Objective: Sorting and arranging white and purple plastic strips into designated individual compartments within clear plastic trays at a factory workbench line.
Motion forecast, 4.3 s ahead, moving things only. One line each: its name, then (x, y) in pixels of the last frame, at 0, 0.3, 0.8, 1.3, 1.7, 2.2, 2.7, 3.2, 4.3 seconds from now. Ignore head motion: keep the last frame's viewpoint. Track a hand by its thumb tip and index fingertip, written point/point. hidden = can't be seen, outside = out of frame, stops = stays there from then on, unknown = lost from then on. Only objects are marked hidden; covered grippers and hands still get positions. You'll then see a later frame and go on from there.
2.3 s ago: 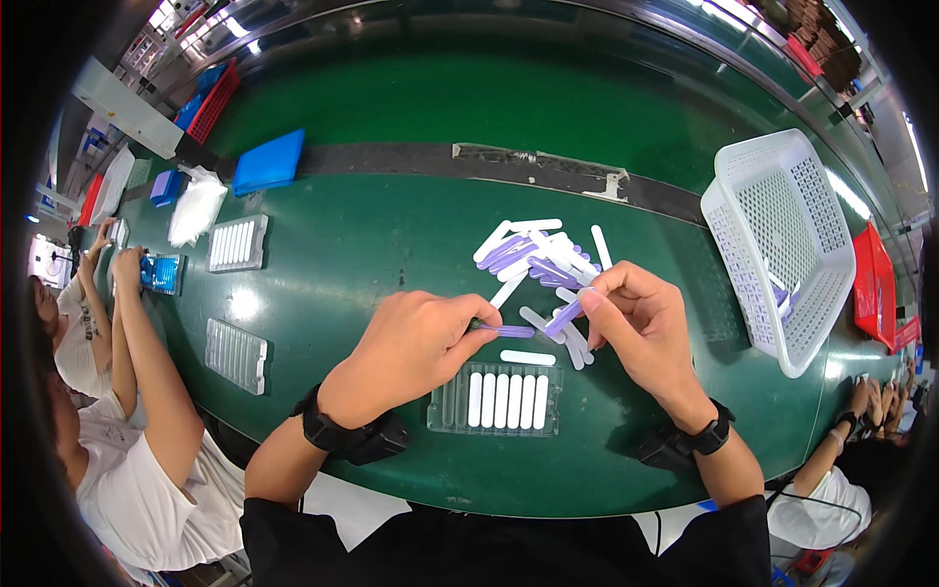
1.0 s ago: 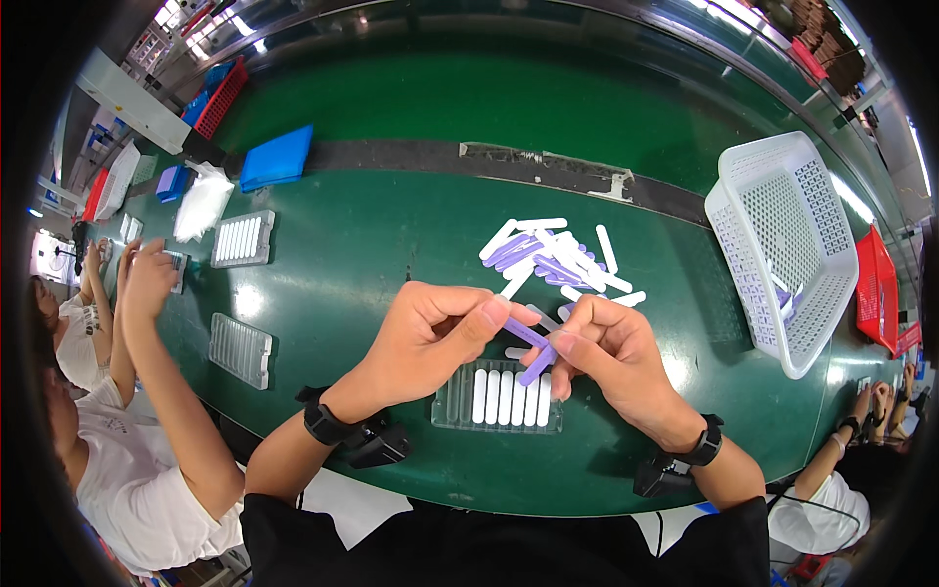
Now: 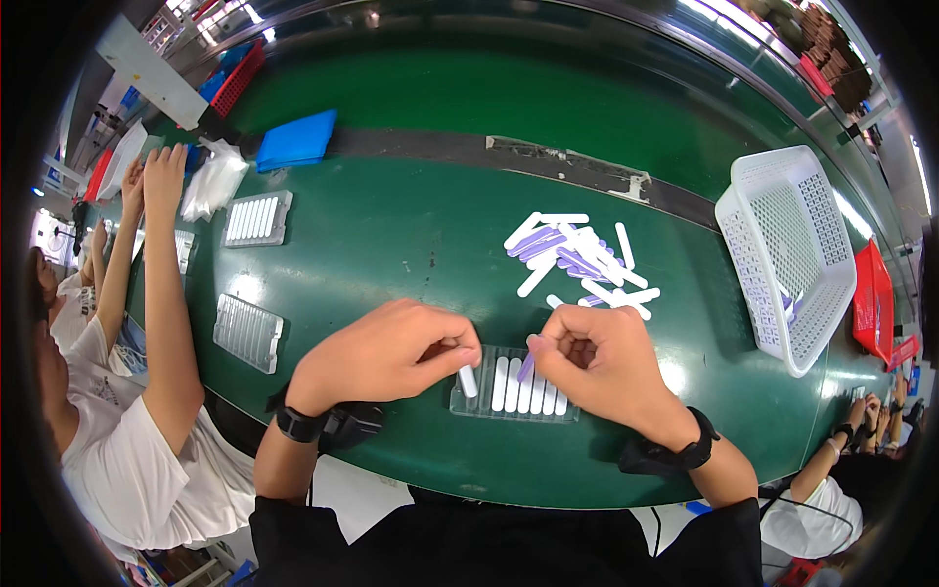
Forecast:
clear plastic slotted tray: (515, 384) (515, 384) (515, 384) (525, 401) (563, 380) (570, 412) (579, 437) (585, 438) (575, 407)
white and purple plastic strip: (467, 377) (472, 381) (476, 376) (484, 403) (518, 383) (519, 412) (519, 443) (519, 447) hidden
white and purple plastic strip: (528, 362) (495, 349) (488, 378) (498, 405) (533, 384) (534, 413) (536, 445) (536, 448) hidden
left hand: (464, 365)/(461, 363) (470, 373)/(461, 355) (455, 425)/(470, 381) (489, 439)/(475, 357) (553, 394)/(509, 375) (527, 402)/(510, 399) (500, 434)/(521, 439) (498, 435)/(520, 441) (532, 415)/(504, 396)
right hand: (533, 346)/(552, 364) (500, 352)/(523, 368) (526, 428)/(493, 386) (554, 438)/(560, 369) (570, 421)/(599, 323) (590, 402)/(570, 387) (615, 422)/(579, 403) (615, 426)/(583, 406) (577, 416)/(563, 391)

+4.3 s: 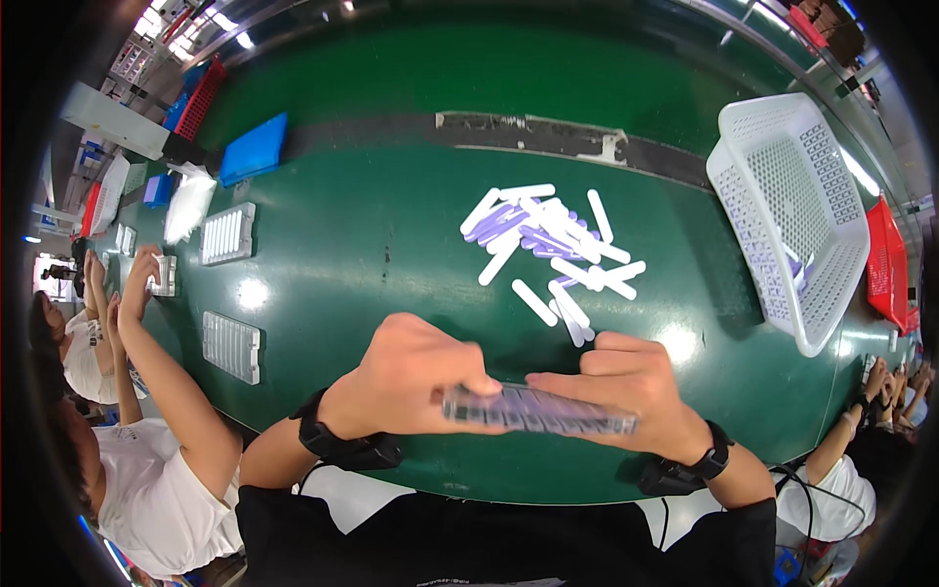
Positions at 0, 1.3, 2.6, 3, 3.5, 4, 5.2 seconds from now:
clear plastic slotted tray: (538, 411) (275, 247) (177, 274) stops
clear plastic slotted tray: (232, 346) (294, 375) (442, 340) (494, 383) (501, 395) stops
white and purple plastic strip: hidden (591, 378) (586, 380) (602, 343) (579, 279) (561, 326) (540, 364)
white and purple plastic strip: hidden hidden hidden hidden (480, 246) (490, 305) (486, 357)
left hand: (503, 414)/(470, 396) (341, 406)/(297, 376) (457, 370)/(447, 318) (521, 380)/(502, 317) (464, 262)/(452, 252) (478, 322)/(462, 317) (465, 350)/(489, 339)
right hand: (557, 410)/(539, 384) (343, 272)/(353, 209) (612, 395)/(611, 371) (612, 349)/(627, 340) (605, 304)/(599, 295) (577, 334)/(570, 321) (547, 378)/(550, 367)

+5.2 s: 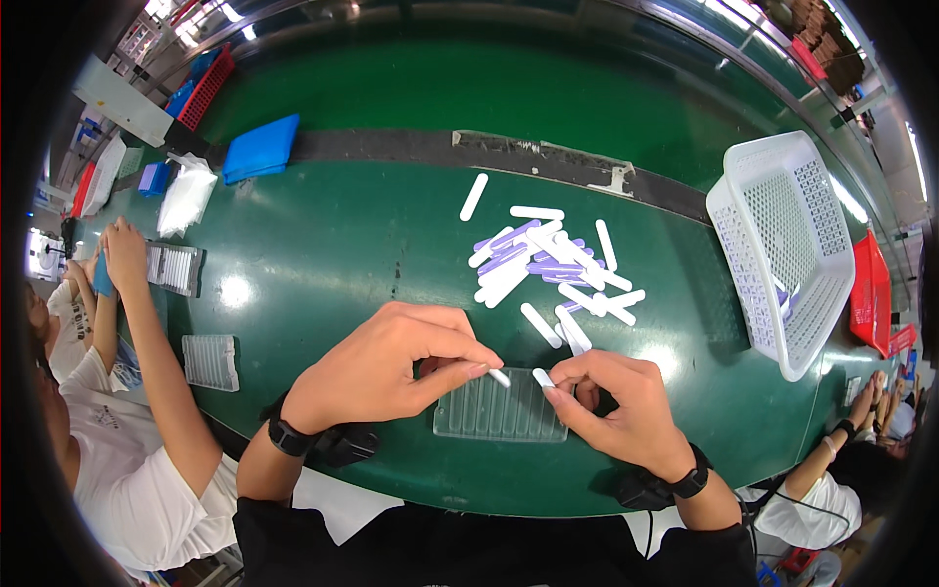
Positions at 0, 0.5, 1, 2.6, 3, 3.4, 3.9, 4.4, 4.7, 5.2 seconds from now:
white and purple plastic strip: (546, 383) (532, 401) (531, 414) stops
white and purple plastic strip: (496, 374) (503, 385) (503, 415) stops
white and purple plastic strip: hidden hidden hidden (527, 349) (482, 412) (491, 407) (490, 417) stops
white and purple plastic strip: hidden hidden hidden (570, 356) (568, 359) (547, 409) (543, 417) stops
white and purple plastic strip: hidden hidden hidden hidden hidden hidden (493, 284) (518, 319) (544, 353) (551, 354)
white and purple plastic strip: hidden hidden hidden hidden hidden (579, 338) (579, 338) (566, 347) (557, 359) (568, 358)
left hand: (475, 367)/(498, 357) (504, 425)/(508, 392) (489, 454)/(505, 425) (508, 340)/(496, 348) (490, 412)/(485, 397) (487, 448)/(481, 408) (496, 311)/(484, 293) (502, 337)/(504, 340) (527, 370)/(530, 367) (536, 371)/(540, 369)
right hand: (550, 395)/(554, 386) (540, 429)/(541, 410) (559, 450)/(545, 430) (571, 369)/(572, 359) (572, 374)/(574, 367) (559, 443)/(552, 419) (567, 450)/(552, 432) (576, 350)/(578, 338) (566, 368)/(560, 351) (571, 365)/(567, 346)

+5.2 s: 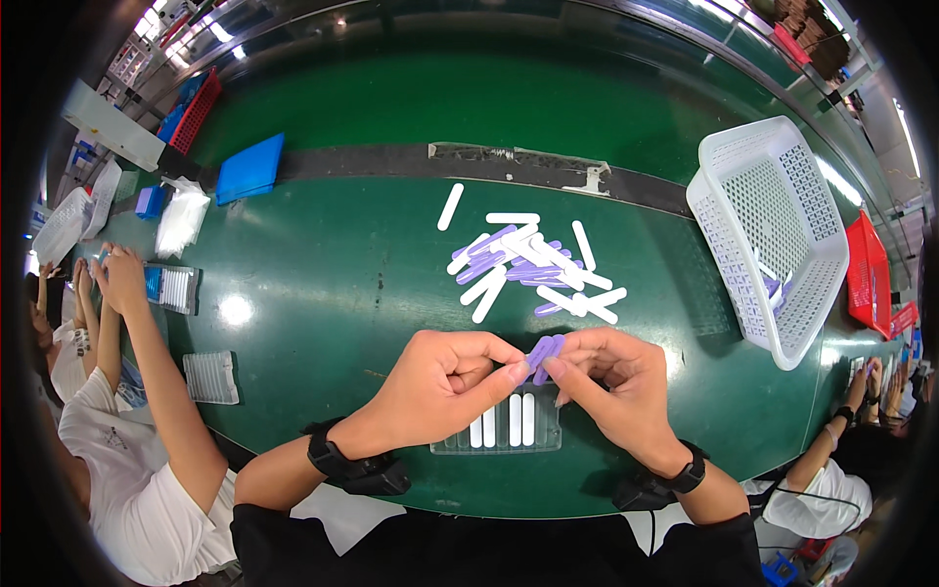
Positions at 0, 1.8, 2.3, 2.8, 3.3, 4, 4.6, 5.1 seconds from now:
white and purple plastic strip: (475, 421) (475, 421) (475, 421) (481, 404) stops
white and purple plastic strip: (536, 357) (465, 416) (464, 407) (474, 399) (464, 397) stops
white and purple plastic strip: (549, 360) (538, 405) (543, 396) (546, 416) (537, 420) stops
white and purple plastic strip: hidden hidden hidden (495, 288) (510, 293) (544, 392) (548, 424) (545, 424)
white and purple plastic strip: hidden hidden hidden hidden (551, 318) (569, 386) (569, 406) (575, 405)
left hand: (517, 373)/(523, 372) (468, 423)/(458, 388) (459, 451)/(452, 413) (499, 310)/(465, 282) (484, 309)/(477, 306) (488, 382)/(522, 373) (495, 398)/(532, 408) (495, 392)/(530, 403)
right hand: (553, 366)/(548, 348) (534, 429)/(538, 410) (565, 450)/(546, 397) (567, 447)/(549, 418) (551, 364)/(546, 331) (562, 378)/(553, 367) (567, 395)/(552, 404) (571, 388)/(561, 390)

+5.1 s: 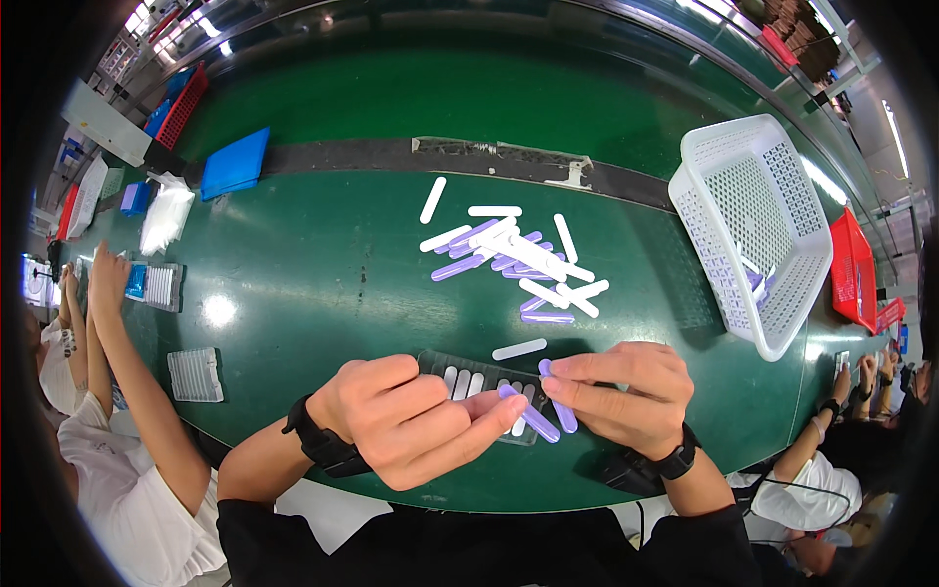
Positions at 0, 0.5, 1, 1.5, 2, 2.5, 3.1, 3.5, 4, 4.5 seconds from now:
clear plastic slotted tray: (481, 395) (481, 395) (481, 395) (481, 395) (508, 381) (379, 337) (214, 275) (156, 278) stops
clear plastic slotted tray: (195, 374) (195, 374) (195, 374) (195, 374) (195, 374) (195, 374) (196, 370) (256, 415) (408, 401) (400, 413)
white and purple plastic strip: (496, 407) (496, 407) (496, 407) (515, 394) (533, 381) hidden hidden hidden hidden hidden
white and purple plastic strip: (474, 393) (474, 393) (474, 393) (474, 393) (506, 382) hidden hidden hidden hidden hidden
white and purple plastic strip: (461, 390) (461, 390) (461, 390) (461, 390) (491, 381) hidden hidden hidden hidden hidden
white and purple plastic strip: (509, 409) (509, 409) (509, 409) (526, 398) (543, 386) hidden hidden hidden hidden hidden
white and purple plastic strip: (448, 387) (448, 387) (448, 387) (448, 387) (478, 380) hidden hidden hidden hidden hidden
white and purple plastic strip: (521, 412) (521, 412) (521, 412) (538, 401) (555, 390) hidden hidden hidden hidden hidden
white and purple plastic strip: (530, 415) (415, 388) (446, 371) (443, 385) (467, 375) hidden hidden hidden hidden hidden
white and purple plastic strip: (559, 396) (505, 367) (499, 382) (493, 400) (519, 383) hidden hidden hidden hidden hidden
left hand: (478, 384)/(514, 394) (406, 375)/(414, 367) (437, 409)/(437, 374) (437, 430)/(434, 384) (453, 419)/(455, 358) (376, 424)/(351, 358) (236, 378)/(196, 356) (300, 442)/(262, 400) (445, 424)/(417, 375) (421, 275)/(411, 261)
right hand: (554, 380)/(545, 381) (526, 382)/(516, 368) (505, 382)/(508, 368) (517, 446)/(499, 420) (545, 423)/(533, 403) (416, 376)/(400, 312) (230, 298)/(221, 245) (359, 308)/(362, 244) (544, 283)/(568, 253) (563, 308)/(575, 295)

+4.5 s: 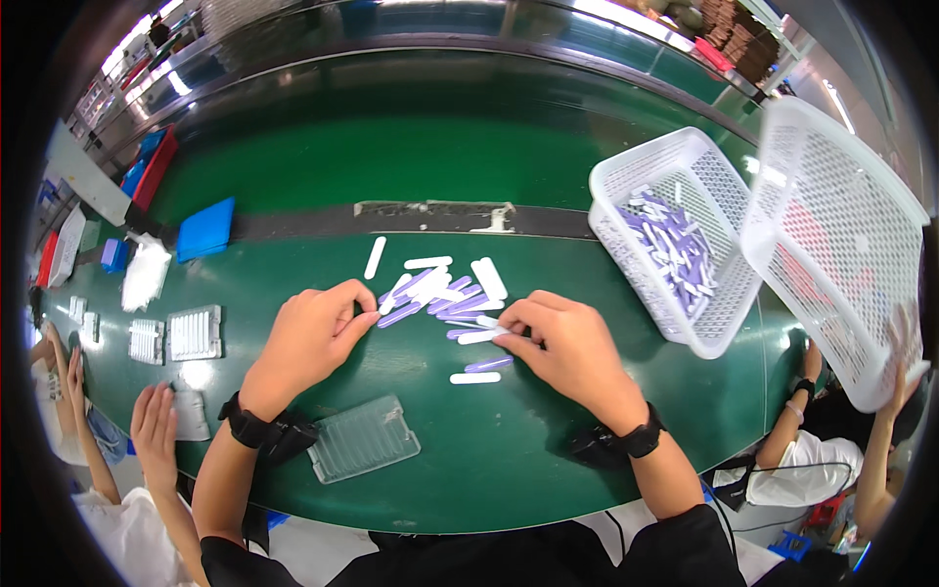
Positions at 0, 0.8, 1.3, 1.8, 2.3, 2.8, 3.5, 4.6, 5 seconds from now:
clear plastic slotted tray: (362, 439) (362, 439) (362, 439) (362, 439) (362, 439) (362, 439) (368, 437) (429, 429) (429, 429)
white and purple plastic strip: (387, 304) (418, 343) (448, 376) (451, 375) (416, 373) (373, 424) (391, 437) (452, 430) (452, 430)
white and purple plastic strip: (483, 335) (467, 372) (466, 393) (459, 408) (459, 391) (389, 418) (407, 431) (476, 427) (476, 427)
white and purple plastic strip: hidden (397, 343) (397, 343) (397, 343) (397, 343) (397, 343) (397, 343) (406, 357) (441, 389)
white and purple plastic strip: hidden hidden hidden hidden hidden hidden hidden (474, 369) (475, 405)
left hand: (376, 324)/(366, 312) (400, 361)/(390, 364) (423, 394)/(416, 388) (424, 394)/(419, 389) (400, 401)/(380, 412) (382, 459)/(351, 468) (398, 479)/(396, 445) (393, 375)/(384, 376) (434, 413)/(435, 413)
right hand: (504, 341)/(513, 329) (474, 377)/(464, 363) (479, 398)/(464, 393) (475, 415)/(467, 416) (464, 385)/(464, 369) (386, 417)/(392, 402) (446, 460)/(423, 438) (499, 380)/(495, 364) (507, 428)/(490, 416)

